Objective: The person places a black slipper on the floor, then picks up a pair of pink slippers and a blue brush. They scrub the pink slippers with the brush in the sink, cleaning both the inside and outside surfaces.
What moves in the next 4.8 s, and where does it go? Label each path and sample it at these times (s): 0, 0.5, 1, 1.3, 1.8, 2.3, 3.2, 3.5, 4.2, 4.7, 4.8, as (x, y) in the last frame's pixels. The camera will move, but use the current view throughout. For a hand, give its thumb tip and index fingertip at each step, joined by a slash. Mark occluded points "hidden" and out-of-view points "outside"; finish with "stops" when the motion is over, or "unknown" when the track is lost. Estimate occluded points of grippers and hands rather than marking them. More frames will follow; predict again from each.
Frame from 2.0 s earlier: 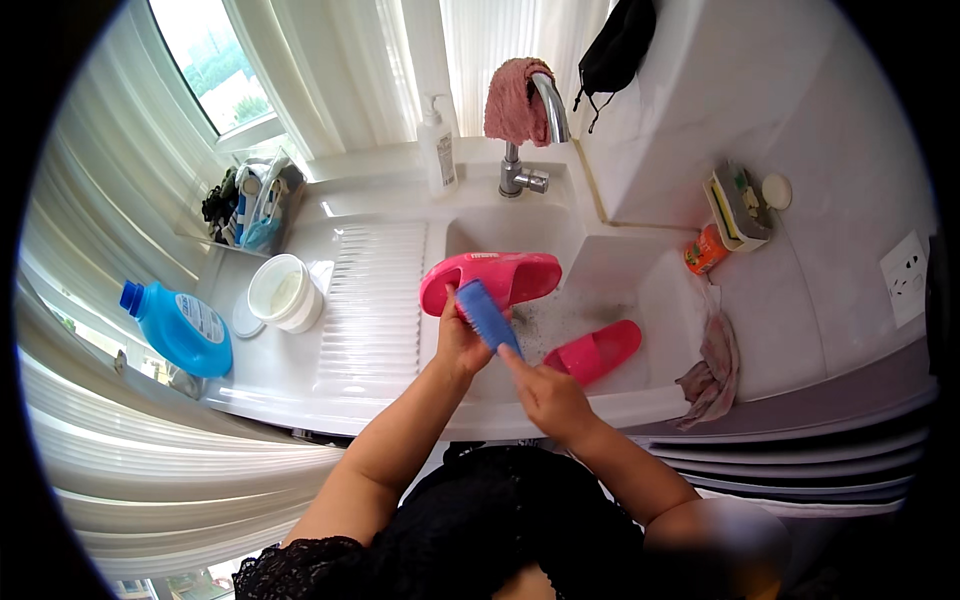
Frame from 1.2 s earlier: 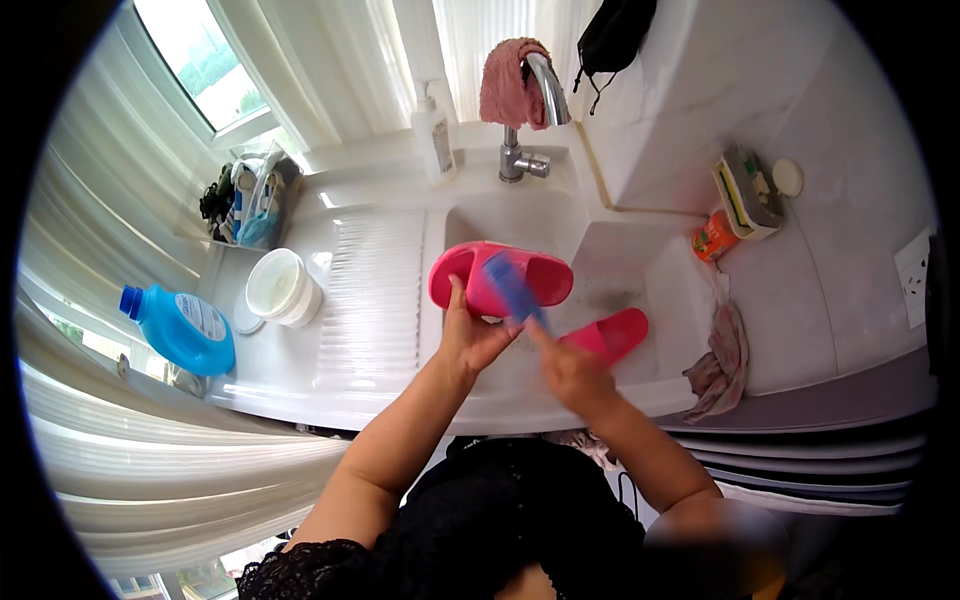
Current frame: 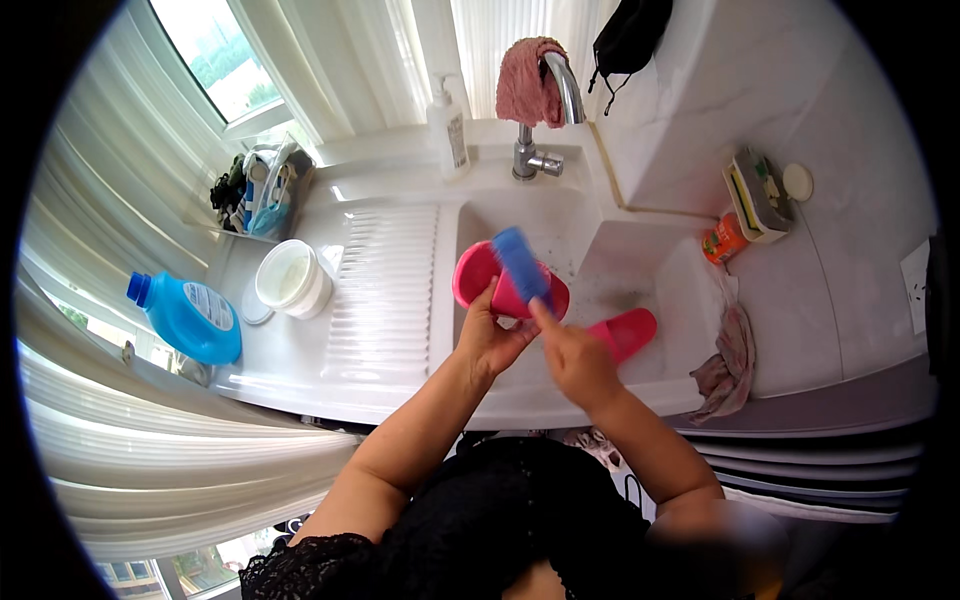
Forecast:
pink slipper: (509, 285) (500, 281) (518, 305) (524, 293) (534, 281) (524, 277) (534, 284) (526, 280) (534, 297) stops
blue scrub brush: (523, 273) (519, 281) (519, 292) (519, 300) (506, 271) (505, 285) (516, 279) (505, 316) (505, 321) (513, 312) (524, 306)
left hand: (496, 279)/(510, 278) (474, 270)/(507, 272) (477, 271)/(506, 282) (473, 282)/(489, 277) (491, 292)/(501, 288) (487, 292)/(494, 286) (489, 288)/(502, 280) (481, 298)/(490, 289) (487, 315)/(498, 309) stops
right hand: (547, 340)/(538, 301) (538, 350)/(529, 312) (547, 352)/(535, 317) (548, 361)/(535, 326) (530, 337)/(517, 301) (532, 345)/(520, 313) (550, 336)/(539, 303) (549, 364)/(531, 332) (546, 369)/(525, 341) (552, 359)/(533, 332) (560, 355)/(544, 327)

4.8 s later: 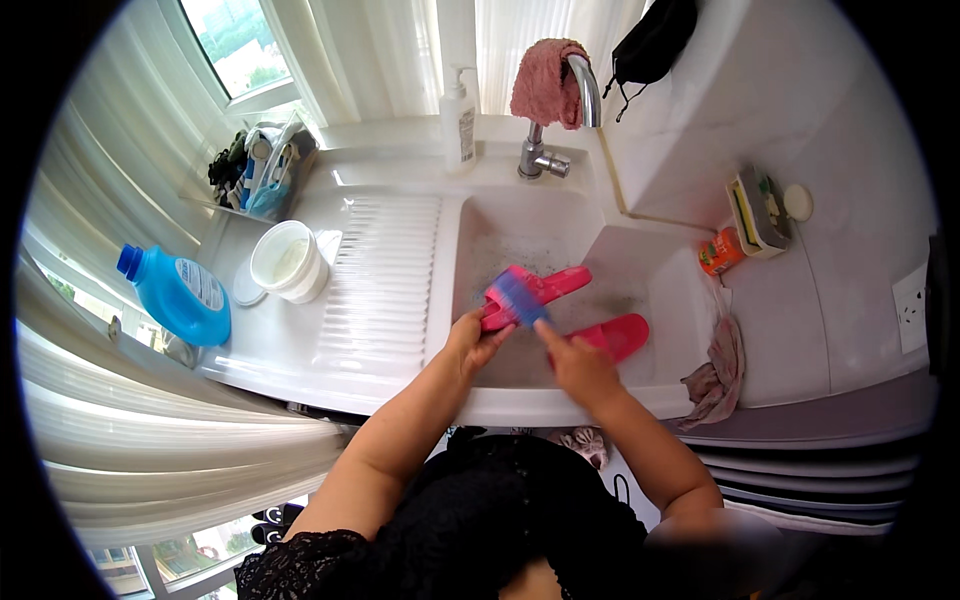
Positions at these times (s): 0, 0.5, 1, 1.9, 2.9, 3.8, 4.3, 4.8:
blue scrub brush: (523, 303) (531, 315) (536, 308) (519, 317) (528, 313) (523, 298) (528, 315) (566, 291)
left hand: (484, 307)/(498, 304) (482, 302)/(495, 296) (488, 304)/(497, 297) (497, 309)/(476, 281) (504, 312)/(489, 283) (508, 310)/(498, 283) (499, 307)/(488, 280) (500, 308)/(487, 280)
right hand: (556, 353)/(542, 325) (570, 367)/(550, 336) (573, 358)/(553, 327) (565, 364)/(544, 332) (561, 375)/(543, 341) (552, 356)/(538, 323) (568, 374)/(545, 339) (581, 348)/(576, 316)

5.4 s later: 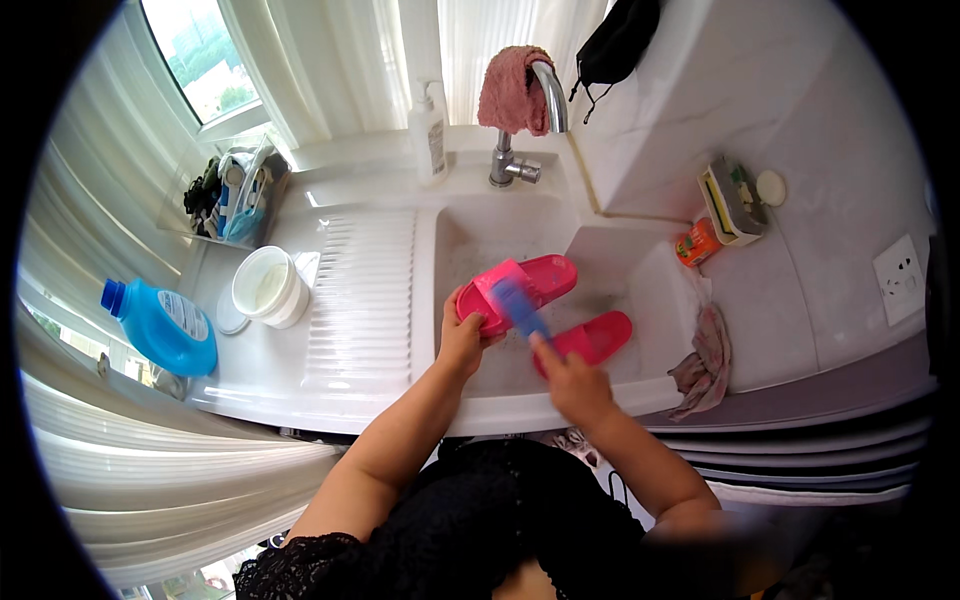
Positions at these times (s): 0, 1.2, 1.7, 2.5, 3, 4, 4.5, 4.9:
blue scrub brush: (523, 313) (554, 299) (521, 321) (523, 303) (502, 298) (512, 340) (520, 328) (520, 332)
left hand: (483, 315)/(468, 287) (473, 311)/(485, 305) (468, 312)/(482, 307) (481, 317)/(464, 290) (484, 319)/(465, 285) (475, 315)/(457, 287) (489, 322)/(472, 288) (483, 318)/(466, 285)
right hand: (556, 370)/(540, 340) (575, 358)/(563, 322) (561, 377)/(540, 344) (557, 357)/(539, 324) (541, 357)/(517, 320) (549, 389)/(527, 357) (556, 383)/(536, 350) (555, 387)/(536, 354)

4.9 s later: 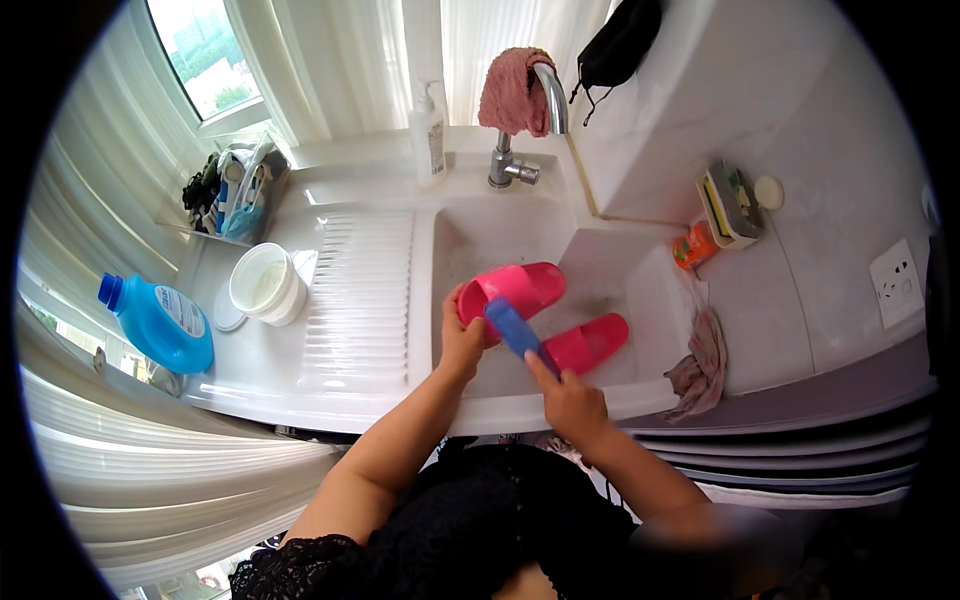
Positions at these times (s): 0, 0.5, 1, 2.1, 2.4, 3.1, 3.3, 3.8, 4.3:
pink slipper: (511, 292) (520, 301) (507, 291) (508, 285) (513, 285) (515, 283) (518, 287) (529, 301) (530, 301)
blue scrub brush: (516, 333) (537, 297) (540, 295) (529, 293) (519, 301) (496, 323) (535, 294) (555, 270) (526, 286)
left hand: (479, 319)/(462, 286) (486, 322)/(473, 283) (475, 316)/(458, 285) (479, 318)/(465, 279) (487, 317)/(469, 289) (482, 312)/(467, 295) (486, 310)/(474, 293) (496, 321)/(490, 304) (496, 320)/(490, 303)
right hand: (551, 388)/(532, 355) (558, 359)/(549, 325) (558, 355)/(551, 322) (549, 358)/(538, 326) (547, 364)/(532, 330) (545, 381)/(520, 347) (563, 361)/(548, 324) (573, 333)/(563, 299) (557, 346)/(542, 312)

